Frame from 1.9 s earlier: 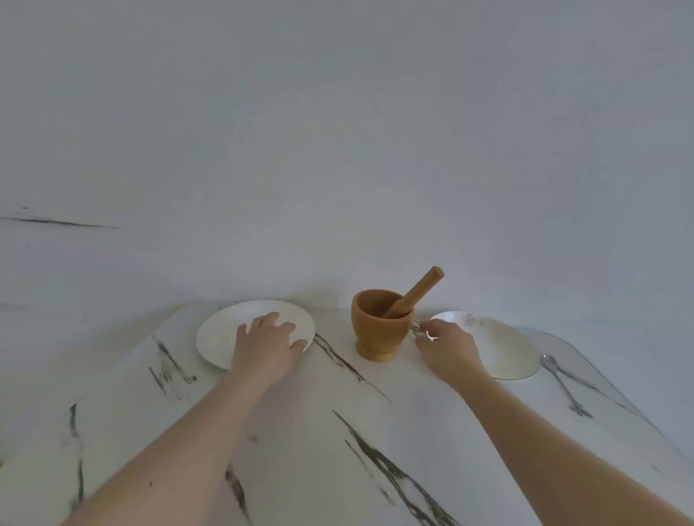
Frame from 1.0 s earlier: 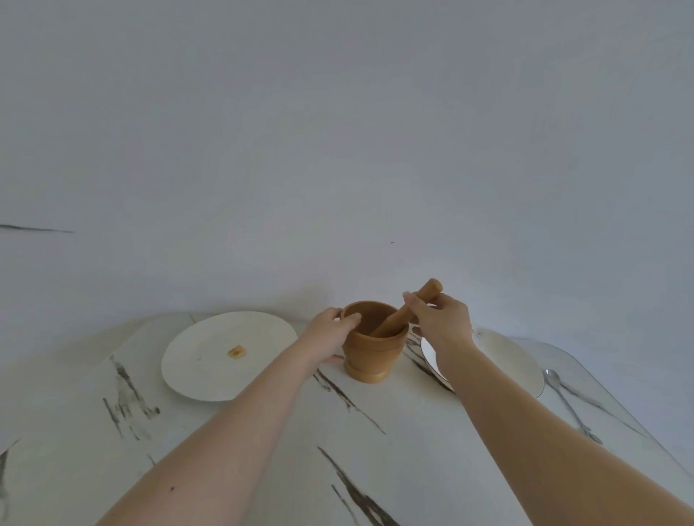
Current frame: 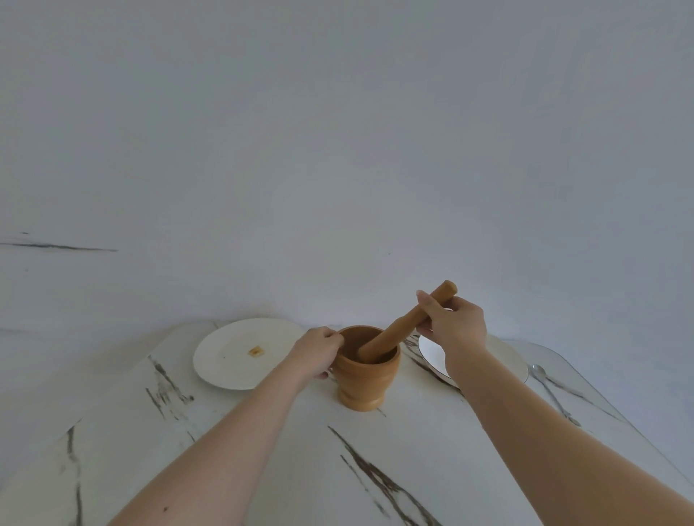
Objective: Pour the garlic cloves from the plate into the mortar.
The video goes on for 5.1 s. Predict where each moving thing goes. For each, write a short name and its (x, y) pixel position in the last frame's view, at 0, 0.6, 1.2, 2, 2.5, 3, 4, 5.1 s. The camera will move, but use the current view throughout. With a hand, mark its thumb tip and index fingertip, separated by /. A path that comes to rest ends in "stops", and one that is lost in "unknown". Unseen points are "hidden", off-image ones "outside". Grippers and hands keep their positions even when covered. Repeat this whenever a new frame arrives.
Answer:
wooden pestle: (408, 322) (411, 328) (409, 325) (423, 305) (457, 299) (451, 307) (432, 309) (432, 316)
plain white plate: (254, 354) (253, 354) (259, 354) (275, 314) (300, 308) (301, 313) (282, 292) (258, 358)
garlic clove: (256, 351) (256, 351) (263, 351) (295, 298) (326, 294) (333, 309) hidden hidden
left hand: (338, 337)/(344, 342) (229, 367)/(215, 354) (224, 370)/(207, 366) (238, 321)/(233, 317) (255, 305)/(254, 301) (256, 297)/(256, 294) (241, 286)/(237, 284) (212, 362)/(199, 357)
right hand: (419, 290)/(423, 305) (429, 291)/(428, 312) (433, 291)/(430, 311) (450, 274)/(449, 287) (479, 259)/(487, 268) (474, 269)/(486, 276) (452, 271)/(459, 284) (457, 284)/(457, 300)

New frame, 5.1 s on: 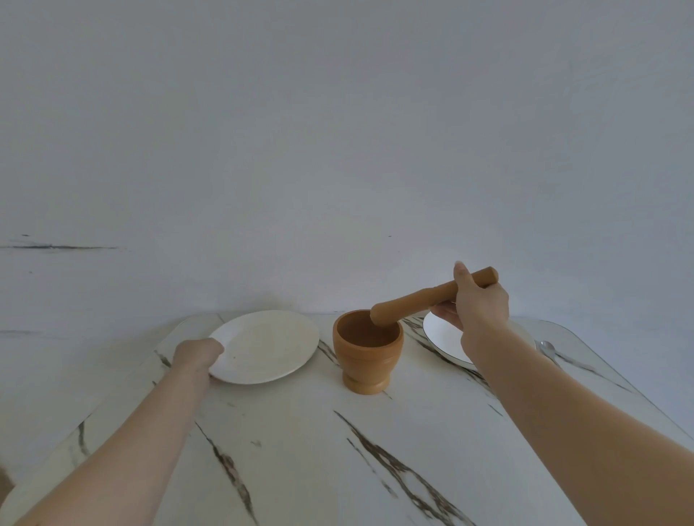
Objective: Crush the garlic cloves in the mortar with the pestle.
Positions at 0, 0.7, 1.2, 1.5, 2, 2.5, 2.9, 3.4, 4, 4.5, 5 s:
wooden mortar: (368, 352) (368, 352) (374, 344) (384, 339) (381, 340) (385, 339) (384, 340) (383, 341) (391, 341) (390, 342) (384, 341)
wooden pestle: (434, 296) (442, 297) (427, 294) (416, 303) (403, 315) (406, 319) (404, 323) (403, 331) (413, 314) (403, 324) (400, 330)
left hand: (217, 353)/(204, 349) (350, 329)/(353, 336) (350, 336)/(363, 329) (360, 333)/(367, 313) (361, 346)/(365, 316) (370, 329)/(368, 321) (367, 330)/(376, 329) (368, 334)/(376, 328) (375, 328)/(381, 319) (372, 331)/(380, 320) (366, 334)/(373, 323)
right hand: (459, 262)/(459, 278) (464, 259)/(465, 274) (434, 255)/(442, 268) (409, 277)/(420, 286) (395, 287)/(406, 297) (403, 302)/(410, 313) (402, 320)/(400, 320) (397, 334)/(389, 325) (406, 312)/(408, 313) (399, 329)/(393, 321) (391, 332)/(390, 326)

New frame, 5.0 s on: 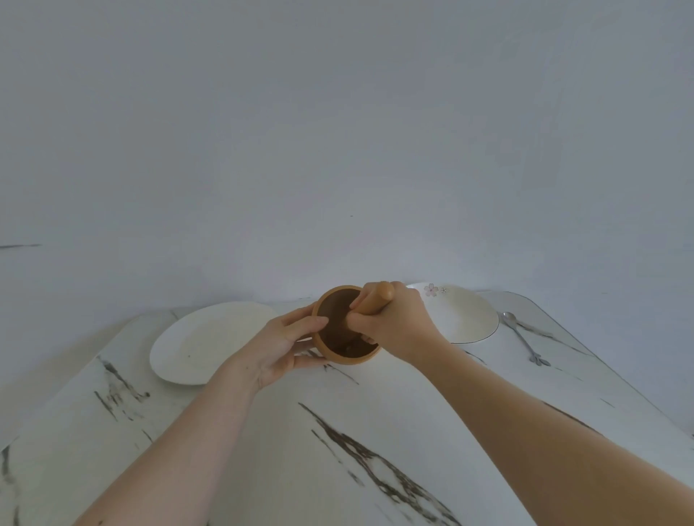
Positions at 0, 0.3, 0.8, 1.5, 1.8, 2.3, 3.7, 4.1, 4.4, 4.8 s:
wooden pestle: (363, 314) (374, 289) (365, 307) (368, 312) (392, 289) (379, 309) (386, 302) (373, 311) stops
garlic clove: (342, 341) (342, 341) (343, 341) (345, 340) (346, 340) hidden (345, 341) (350, 342) (354, 343) (359, 344)
left hand: (329, 322)/(336, 309) (336, 319)/(343, 306) (337, 319)/(345, 304) (335, 320)/(342, 306) (340, 318)/(345, 305) (345, 318)/(351, 308) (338, 318)/(342, 318) stops
right hand: (353, 318)/(353, 312) (365, 291)/(365, 291) (360, 310)/(361, 307) (359, 316)/(363, 311) (382, 285)/(387, 293) (369, 308)/(376, 311) (371, 298)/(373, 303) (360, 316)/(353, 315) (356, 316)/(346, 318) (357, 317)/(347, 313)

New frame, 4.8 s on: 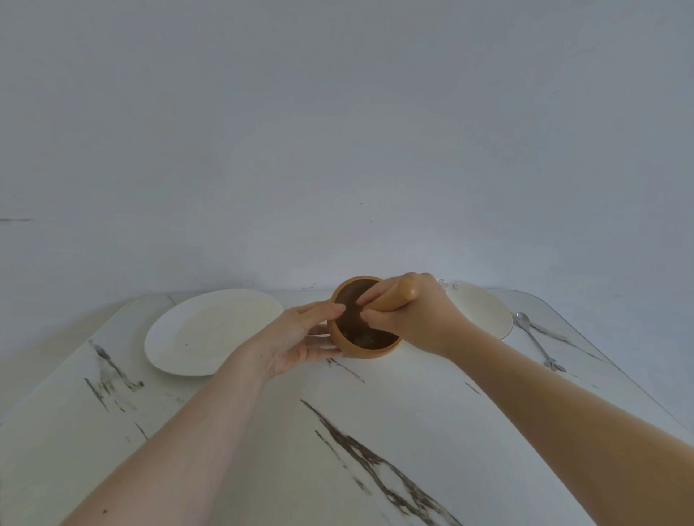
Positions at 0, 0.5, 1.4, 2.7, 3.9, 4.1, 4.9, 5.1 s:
wooden pestle: (387, 305) (382, 302) (381, 303) (397, 283) (374, 281) (378, 283) (383, 296) (386, 296)
garlic clove: (367, 339) (365, 340) (352, 325) (356, 335) hidden hidden hidden hidden
left hand: (346, 309)/(352, 312) (349, 311)/(358, 307) (343, 303)/(349, 313) (347, 304)/(352, 318) (338, 297)/(358, 294) (338, 298)/(356, 291) (348, 299)/(356, 304) (347, 291)/(359, 299)
right hand: (366, 311)/(356, 307) (370, 304)/(365, 303) (377, 305)/(384, 311) (384, 276)/(399, 285) (365, 289)/(373, 291) (366, 289)/(376, 294) (370, 307)/(359, 304) (369, 308)/(357, 304)

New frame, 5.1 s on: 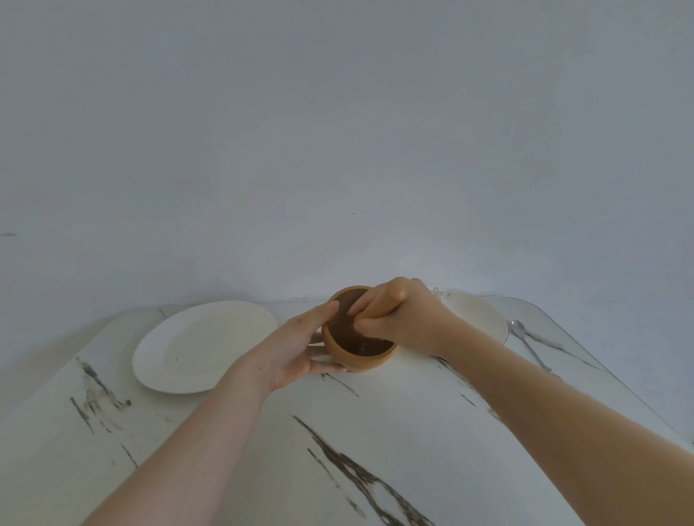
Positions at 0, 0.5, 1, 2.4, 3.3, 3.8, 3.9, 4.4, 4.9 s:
wooden mortar: (360, 330) (363, 331) (371, 339) stops
wooden pestle: (380, 309) (374, 307) (378, 310) (395, 323) (399, 321) (405, 306) (405, 309) (395, 321) (392, 321)
garlic clove: hidden (366, 352) (370, 362) hidden (360, 358) (356, 355) (357, 354) (354, 333) hidden
left hand: (340, 305)/(353, 312) (344, 313)/(357, 306) (355, 324)/(364, 304) (356, 324)/(359, 305) (352, 334)/(355, 305) (350, 333)/(355, 307) (349, 333)/(354, 307) (348, 333)/(353, 307) (355, 337)/(356, 310)
right hand: (362, 322)/(350, 318) (363, 313)/(354, 309) (366, 315)/(378, 316) (382, 326)/(372, 326) (383, 319)/(379, 314) (397, 302)/(400, 303) (395, 308)/(403, 311) (387, 314)/(394, 320) (386, 320)/(390, 327)

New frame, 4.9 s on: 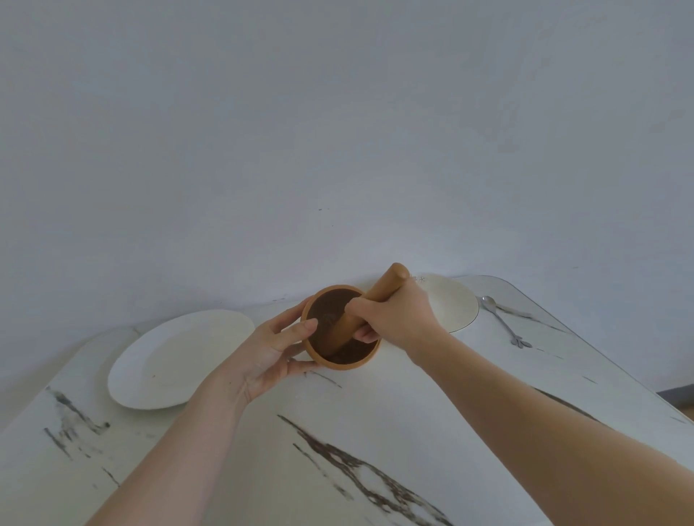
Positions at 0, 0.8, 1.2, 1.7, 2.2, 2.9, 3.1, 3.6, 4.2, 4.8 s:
wooden pestle: (362, 309) (356, 309) (358, 306) (357, 308) (376, 312) (366, 321) (361, 314) (358, 303) (372, 314) (372, 274)
right hand: (356, 308)/(361, 314) (350, 310)/(350, 307) (343, 308)/(345, 303) (343, 310)/(359, 311) (371, 310)/(377, 319) (349, 322)/(348, 326) (345, 314)/(351, 322) (346, 300)/(360, 304) (362, 306)/(368, 316) (358, 268)/(366, 284)

